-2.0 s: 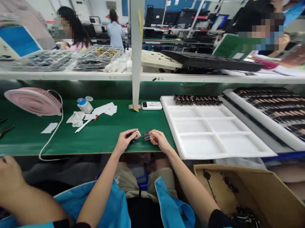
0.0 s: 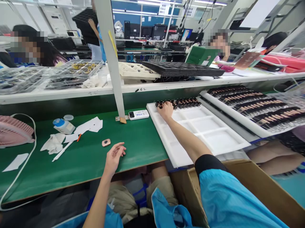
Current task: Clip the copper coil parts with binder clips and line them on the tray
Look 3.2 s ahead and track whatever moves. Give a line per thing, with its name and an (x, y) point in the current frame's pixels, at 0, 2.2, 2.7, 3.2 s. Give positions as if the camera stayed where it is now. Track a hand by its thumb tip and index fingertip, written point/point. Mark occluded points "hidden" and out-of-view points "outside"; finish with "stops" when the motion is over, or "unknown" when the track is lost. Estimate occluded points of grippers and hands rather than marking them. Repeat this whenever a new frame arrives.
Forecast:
rose-gold square coil part: (106, 142) (126, 146) stops
left hand: (123, 147)/(124, 143) (129, 147)/(129, 143) stops

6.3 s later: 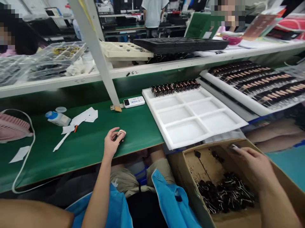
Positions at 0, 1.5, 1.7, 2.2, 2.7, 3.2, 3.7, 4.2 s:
rose-gold square coil part: (122, 133) (125, 141) (126, 142) (149, 98) (151, 90) hidden hidden hidden
black binder clip: (117, 138) (119, 143) (119, 143) (147, 96) (149, 90) hidden hidden hidden
black binder clip: (232, 149) (131, 141) (131, 141) (151, 101) hidden hidden hidden hidden
rose-gold square coil part: hidden hidden hidden hidden hidden (68, 147) (68, 147) (94, 134)
left hand: (124, 133)/(120, 128) (128, 141)/(129, 137) (128, 142)/(129, 138) (115, 132)/(116, 128) (117, 132)/(117, 128) (120, 133)/(120, 131) (117, 133)/(118, 131) (97, 133)/(95, 132)
right hand: (235, 144)/(234, 148) (135, 139)/(131, 139) (132, 142)/(129, 137) (149, 101)/(151, 102) (150, 92)/(152, 93) (236, 133)/(239, 134) (190, 180)/(191, 180) (224, 160)/(222, 167)

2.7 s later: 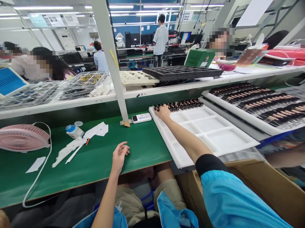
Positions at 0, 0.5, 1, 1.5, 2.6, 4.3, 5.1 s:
rose-gold square coil part: hidden (84, 158) (84, 158) (106, 147) (132, 152) (132, 147) (132, 148)
black binder clip: hidden hidden hidden (241, 195) (140, 151) (129, 154) (129, 155)
left hand: (127, 146)/(127, 142) (129, 147)/(130, 145) (127, 147)/(128, 145) (108, 146)/(106, 145) (135, 150)/(134, 146) (131, 146)/(130, 143) (132, 148)/(131, 143)
right hand: (157, 110)/(159, 110) (247, 154)/(251, 154) (205, 210)/(207, 211) (242, 186)/(241, 194) (144, 150)/(141, 150) unknown

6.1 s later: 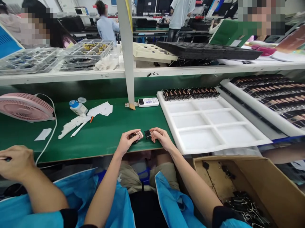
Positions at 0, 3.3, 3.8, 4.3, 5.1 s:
rose-gold square coil part: (139, 135) (227, 102) stops
black binder clip: (133, 137) (225, 100) stops
black binder clip: (148, 134) (228, 104) stops
left hand: (140, 135)/(140, 131) (143, 130)/(141, 127) (143, 132)/(143, 129) (142, 131)/(142, 128) (138, 129)/(136, 125)

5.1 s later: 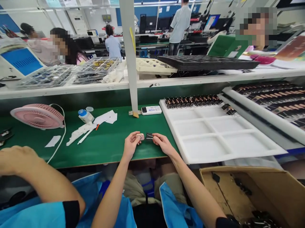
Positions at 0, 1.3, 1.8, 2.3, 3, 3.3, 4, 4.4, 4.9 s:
rose-gold square coil part: (141, 136) (141, 131) (140, 133) (144, 135) (142, 140) (142, 141) (142, 143) (146, 145) (239, 111)
black binder clip: (149, 136) (140, 139) (140, 141) (142, 141) (135, 141) (135, 141) (135, 143) (140, 143) (235, 110)
left hand: (142, 136)/(140, 133) (145, 133)/(141, 128) (146, 134)/(140, 129) (146, 135)/(141, 131) (143, 140)/(143, 136) (143, 142)/(144, 138) (145, 143)/(146, 139) (143, 140)/(143, 134) (140, 142)/(137, 138)
right hand: (153, 136)/(150, 136) (255, 198)/(256, 199) (235, 177)/(238, 180) unknown

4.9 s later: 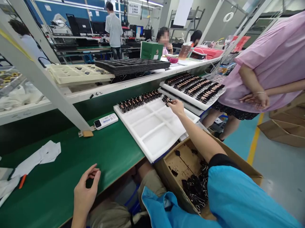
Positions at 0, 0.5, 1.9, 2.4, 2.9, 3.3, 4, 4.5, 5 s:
black binder clip: hidden hidden hidden hidden (174, 155) (170, 160) stops
left hand: (99, 171)/(96, 166) (100, 170)/(96, 166) (99, 178)/(101, 172) (98, 177)/(101, 172) (99, 175)/(100, 170) (100, 174)/(100, 169) (103, 174)/(102, 169) stops

